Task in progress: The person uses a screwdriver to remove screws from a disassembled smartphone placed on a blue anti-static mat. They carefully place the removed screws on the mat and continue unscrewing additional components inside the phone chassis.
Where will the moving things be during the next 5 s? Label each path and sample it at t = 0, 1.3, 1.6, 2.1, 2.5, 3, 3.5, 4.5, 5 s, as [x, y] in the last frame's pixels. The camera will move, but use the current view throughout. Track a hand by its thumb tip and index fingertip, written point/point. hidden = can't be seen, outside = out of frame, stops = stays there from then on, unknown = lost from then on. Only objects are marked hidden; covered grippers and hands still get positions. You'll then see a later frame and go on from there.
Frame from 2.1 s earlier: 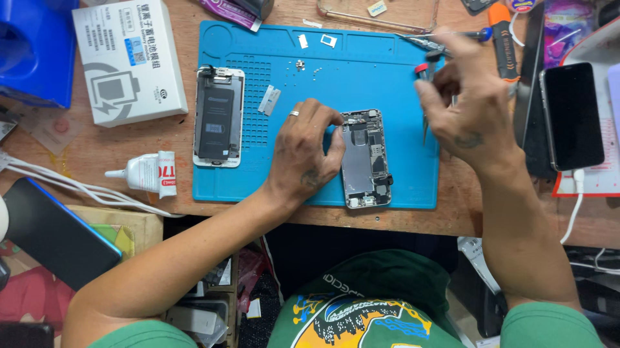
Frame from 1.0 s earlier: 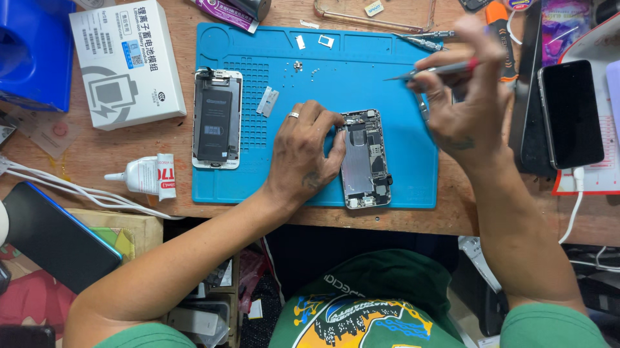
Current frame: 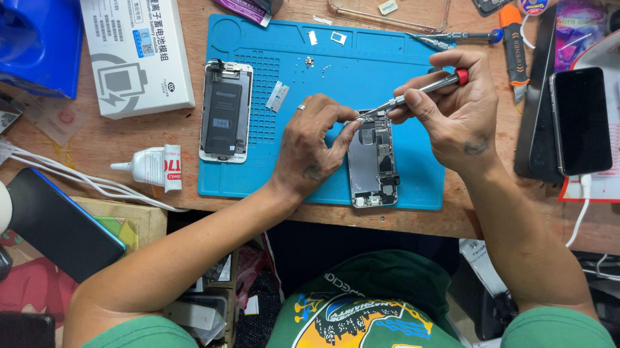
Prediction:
red-capped silver screwdriver: [417, 94] [467, 103] [457, 128] [452, 131] [451, 130] [472, 122] [450, 127] stops
left hand: [360, 126]/[352, 120] [360, 132]/[356, 111] [361, 131]/[355, 130] [362, 132]/[355, 133] [361, 133]/[356, 134] [362, 165]/[386, 144] [357, 165]/[384, 150] stops
right hand: [411, 92]/[435, 66] [435, 105]/[475, 76] [430, 131]/[457, 95] [426, 137]/[450, 101] [425, 135]/[449, 100] [461, 115]/[482, 88] [442, 121]/[459, 93] [437, 123]/[457, 98] [440, 124]/[464, 101]

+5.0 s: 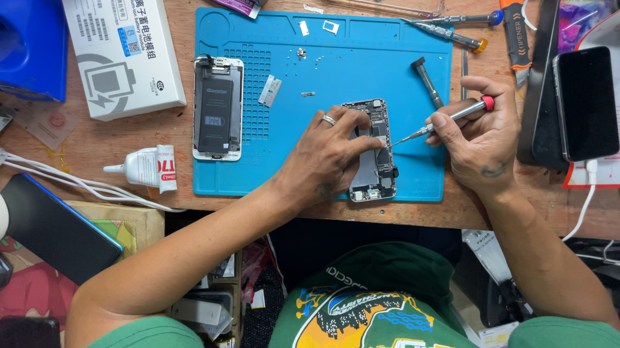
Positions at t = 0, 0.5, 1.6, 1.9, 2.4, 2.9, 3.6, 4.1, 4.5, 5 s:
red-capped silver screwdriver: [446, 121] [438, 125] [433, 132] [434, 132] [452, 132] [450, 137] [444, 144] [427, 151] [415, 151] [416, 142]
left hand: [357, 160]/[381, 146] [375, 167]/[384, 147] [374, 162]/[367, 158] [374, 162]/[367, 158] [372, 161]/[374, 144] [367, 162]/[381, 146] stops
right hand: [438, 114]/[463, 88] [435, 120]/[453, 88] [425, 133]/[451, 96] [426, 133]/[453, 98] [436, 128]/[474, 103] [438, 134]/[475, 105] [430, 141]/[464, 118] [408, 158]/[424, 129] [400, 159]/[406, 130] [409, 157]/[413, 119]

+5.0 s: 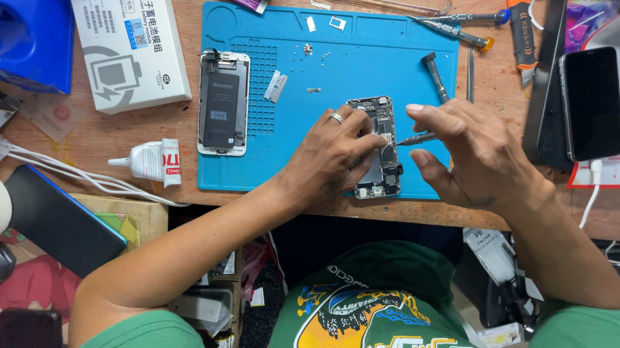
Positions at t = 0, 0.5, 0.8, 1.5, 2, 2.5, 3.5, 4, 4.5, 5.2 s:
red-capped silver screwdriver: [422, 138] [425, 144] [425, 146] [428, 141] [475, 106] [459, 101] [439, 135] [413, 146] [424, 143] [417, 146]
left hand: [368, 159]/[385, 141] [368, 158]/[385, 141] [368, 158]/[385, 141] [369, 158]/[370, 149] [372, 156]/[369, 147] [373, 162]/[384, 151] [374, 165]/[382, 153] stops
right hand: [414, 154]/[420, 114] [401, 158]/[406, 115] [401, 155]/[414, 130] [405, 150]/[427, 127] [449, 108]/[499, 79] [435, 102]/[473, 73] [417, 138]/[438, 109] [412, 150]/[415, 131] [410, 148]/[422, 127] [414, 150]/[415, 133]

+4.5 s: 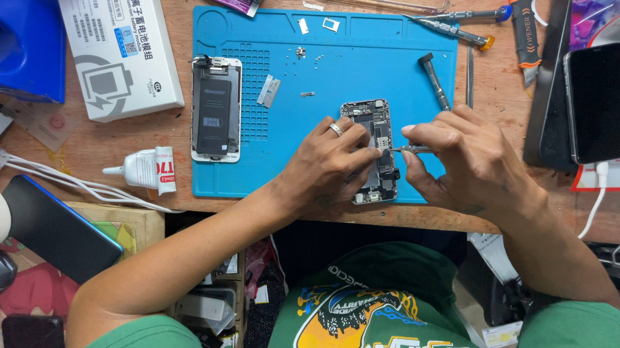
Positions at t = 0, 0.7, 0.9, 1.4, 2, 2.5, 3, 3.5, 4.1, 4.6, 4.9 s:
red-capped silver screwdriver: [419, 149] [410, 150] [417, 148] [415, 149] [467, 128] [456, 135] [468, 139] [463, 137] [499, 123] [435, 134] [416, 134]
left hand: [369, 164]/[376, 153] [367, 164]/[376, 155] [366, 164]/[376, 155] [366, 166]/[377, 155] [362, 171]/[384, 156] [366, 172]/[385, 156] [351, 151]/[352, 150] [304, 91]/[307, 83] [308, 93]/[301, 94] [338, 136]/[347, 116] [332, 136]/[344, 112]
right hand: [406, 154]/[417, 133] [411, 155]/[411, 139] [397, 156]/[414, 132] [404, 154]/[415, 140] [432, 132]/[465, 105] [421, 138]/[452, 111] [438, 94]/[476, 57] [426, 77]/[471, 14] [432, 81]/[474, 23] [405, 112]/[409, 61] [397, 113]/[398, 64]

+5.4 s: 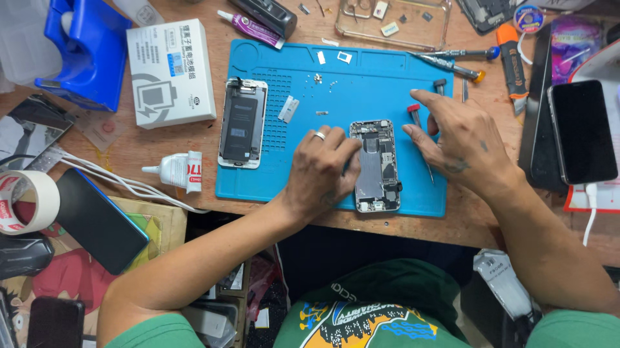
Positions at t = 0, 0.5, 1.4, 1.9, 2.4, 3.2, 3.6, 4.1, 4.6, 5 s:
small irregular metal bracket: [318, 78] [318, 78] [362, 94] [391, 103] [379, 119] [366, 129] [363, 131] [378, 107] stops
left hand: [354, 155]/[355, 149] [365, 172]/[361, 169] [371, 171]/[369, 168] [369, 165]/[368, 162] [361, 144]/[356, 130] stops
right hand: [408, 131]/[414, 93] [344, 93]/[345, 84] [368, 82]/[376, 78] [393, 113]/[399, 100] [390, 121]/[384, 115] [381, 126]/[374, 121] [378, 125]/[371, 119] [395, 93]/[392, 86] [399, 83]/[415, 80] [444, 138]/[470, 136]

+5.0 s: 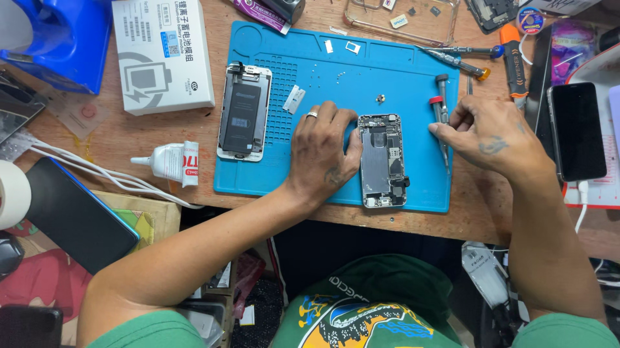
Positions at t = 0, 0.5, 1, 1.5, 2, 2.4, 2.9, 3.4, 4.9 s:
red-capped silver screwdriver: [442, 133] [442, 133] [442, 133] [455, 85] [381, 71] [381, 83] [433, 85] [425, 96] [416, 92]
black-capped grey screwdriver: [443, 96] [443, 96] [443, 96] [465, 133] [469, 88] [469, 88] [469, 88] [469, 88] hidden
left hand: [357, 134]/[352, 125] [353, 134]/[348, 127] [351, 135]/[348, 128] [352, 136]/[350, 128] [351, 135]/[348, 126] [354, 134]/[349, 126] [353, 135]/[350, 127] [358, 135]/[352, 125] [369, 132]/[360, 132]
right hand: [433, 132]/[457, 131] [372, 84]/[371, 74] [438, 117]/[455, 110] [452, 91]/[457, 92] [379, 79]/[399, 71] [372, 88]/[386, 80] [417, 98]/[438, 93] [408, 119]/[421, 107] [425, 110]/[439, 103]

